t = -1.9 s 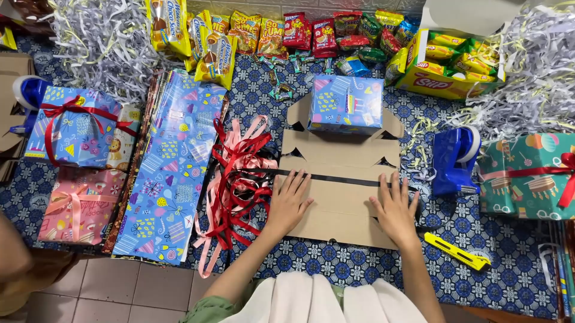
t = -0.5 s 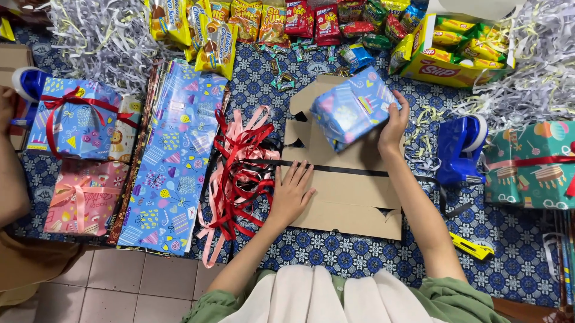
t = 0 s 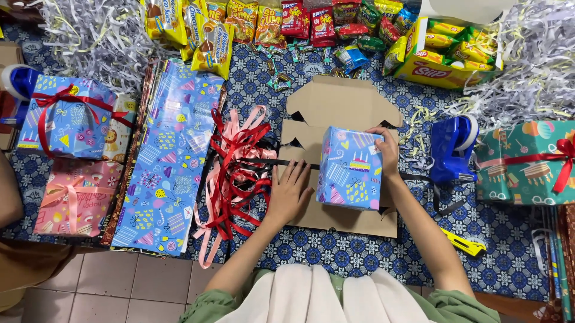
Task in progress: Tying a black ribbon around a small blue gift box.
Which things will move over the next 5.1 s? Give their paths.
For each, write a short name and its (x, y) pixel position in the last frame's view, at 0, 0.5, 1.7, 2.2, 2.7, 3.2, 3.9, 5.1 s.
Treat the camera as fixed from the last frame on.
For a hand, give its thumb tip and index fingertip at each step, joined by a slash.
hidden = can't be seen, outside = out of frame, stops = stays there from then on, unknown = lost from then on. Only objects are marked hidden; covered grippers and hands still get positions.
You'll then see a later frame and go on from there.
black ribbon: (314, 167) (313, 167) (378, 178) (378, 179) (379, 179) (350, 172) (343, 164) (366, 171)
left hand: (313, 188)/(310, 166) (310, 187)/(310, 168) (304, 170)/(303, 165) (312, 166)/(304, 169) (317, 170)/(319, 175) (339, 160)/(355, 165) (342, 153)/(356, 151) (375, 175)/(376, 170)
right hand: (379, 139)/(372, 132) (368, 143)/(359, 134) (382, 183)/(391, 181) (385, 180)/(386, 188) (383, 179)/(381, 187) (392, 167)/(365, 166) (344, 188)/(347, 176) (375, 165)/(385, 142)

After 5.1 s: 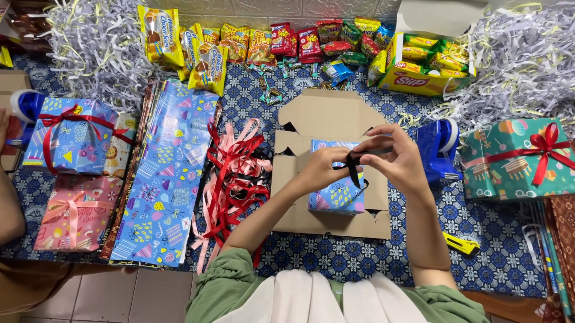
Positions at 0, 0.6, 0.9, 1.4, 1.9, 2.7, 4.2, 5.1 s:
black ribbon: (351, 165) (373, 158) (371, 147) (374, 140) (371, 130) (350, 120) (373, 121) (376, 117)
left hand: (361, 170)/(362, 166) (324, 133)/(331, 124) (337, 133)/(345, 117) (347, 137)/(356, 124) (354, 130)/(357, 116) (358, 129)/(358, 125) (359, 132)/(367, 117) (365, 132)/(375, 118)
right hand: (358, 158)/(366, 136) (390, 142)/(417, 109) (377, 135)/(408, 95) (381, 121)/(409, 85) (368, 128)/(385, 89) (352, 132)/(362, 124) (374, 122)/(372, 121) (381, 117)/(377, 115)

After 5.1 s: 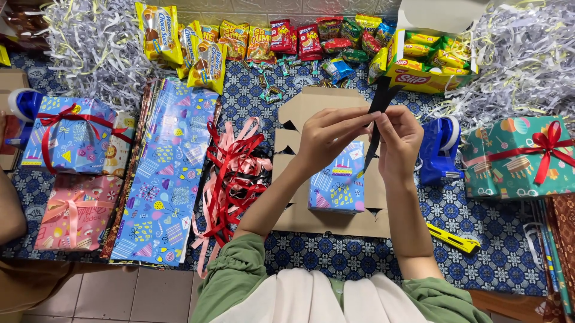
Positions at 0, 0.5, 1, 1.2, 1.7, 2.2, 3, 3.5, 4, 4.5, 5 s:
black ribbon: (376, 115) (377, 122) (369, 135) (367, 135) (356, 125) (349, 124) (347, 130) (347, 126) (346, 130) stops
left hand: (365, 130)/(375, 116) (372, 132)/(387, 125) (373, 135)/(384, 119) (370, 135)/(378, 113) (341, 128)/(318, 90) (348, 130)/(354, 130) (352, 136)/(352, 123) (349, 131)/(344, 109) (348, 129)/(342, 107) (346, 128)/(340, 106) (332, 118)/(336, 114)
right hand: (381, 115)/(377, 113) (371, 107)/(369, 107) (364, 137)/(363, 134) (362, 144)/(353, 134) (352, 131)/(357, 107) (349, 125)/(354, 99) (378, 104)/(418, 81) (347, 140)/(345, 126) (344, 140)/(343, 135) (338, 154)/(339, 138) (350, 143)/(351, 140)

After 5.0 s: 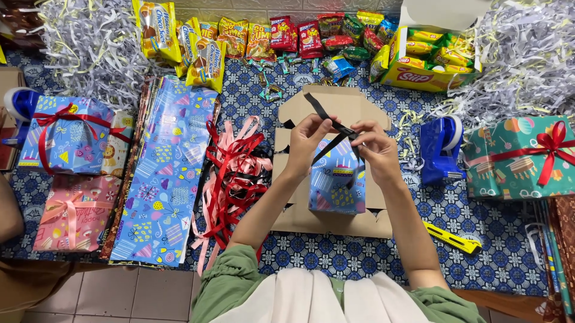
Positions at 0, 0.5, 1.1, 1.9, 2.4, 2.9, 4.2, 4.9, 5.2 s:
black ribbon: (346, 134) (339, 160) (334, 175) (339, 168) (339, 168) (337, 169) (334, 171) stops
left hand: (332, 120)/(337, 116) (295, 147)/(301, 146) (274, 158)/(278, 158) (292, 177)/(295, 180) (296, 179)/(302, 180) (291, 171)/(293, 170) (283, 167)/(284, 167) (311, 222)/(315, 227) (328, 229)/(336, 220)
right hand: (351, 145)/(352, 142) (393, 159)/(395, 157) (386, 167)/(393, 162) (386, 169)/(381, 168) (381, 171)/(378, 170) (350, 171)/(368, 169) (343, 166)/(357, 161) stops

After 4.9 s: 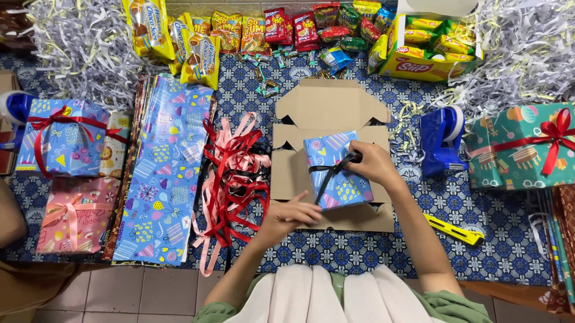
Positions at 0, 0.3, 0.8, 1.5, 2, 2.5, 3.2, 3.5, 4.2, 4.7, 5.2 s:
black ribbon: (332, 170) (330, 170) (332, 170) (333, 167) (334, 164) (339, 164) (345, 165) stops
left hand: (311, 221)/(314, 226) (328, 227)/(335, 218) (325, 178)/(320, 177) (332, 175)/(325, 177) (337, 166)/(334, 163) (334, 160)/(334, 155) (334, 165)/(335, 159) (333, 165)/(335, 160) (333, 166)/(335, 160) (333, 164)/(334, 160) (340, 177)/(340, 170)
right hand: (345, 165)/(353, 157) (345, 165)/(353, 158) (346, 165)/(354, 158) (343, 164)/(354, 158) (340, 165)/(354, 159) (341, 163)/(356, 160) (393, 181)/(371, 191) (381, 219)/(361, 211) (360, 184)/(357, 183) (355, 156)/(354, 165) (348, 154)/(347, 162)

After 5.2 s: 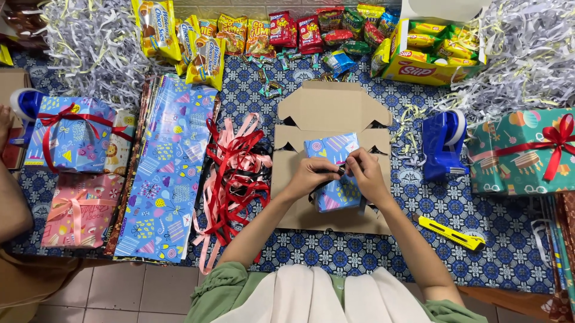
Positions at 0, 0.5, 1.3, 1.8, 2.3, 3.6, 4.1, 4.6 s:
black ribbon: (342, 170) (341, 165) (344, 163) stops
left hand: (340, 178)/(340, 171) (330, 166)/(334, 162) (329, 163)/(340, 157) (334, 158)/(328, 150) (335, 158)/(327, 150) (341, 161)/(341, 154) (347, 162)/(351, 156) (346, 153)/(342, 156)
right hand: (348, 156)/(348, 163) (348, 153)/(348, 158) (354, 157)/(353, 149) (355, 162)/(356, 155) (354, 160)/(369, 153) (347, 164)/(345, 151) (352, 161)/(352, 155) (351, 158)/(354, 155)

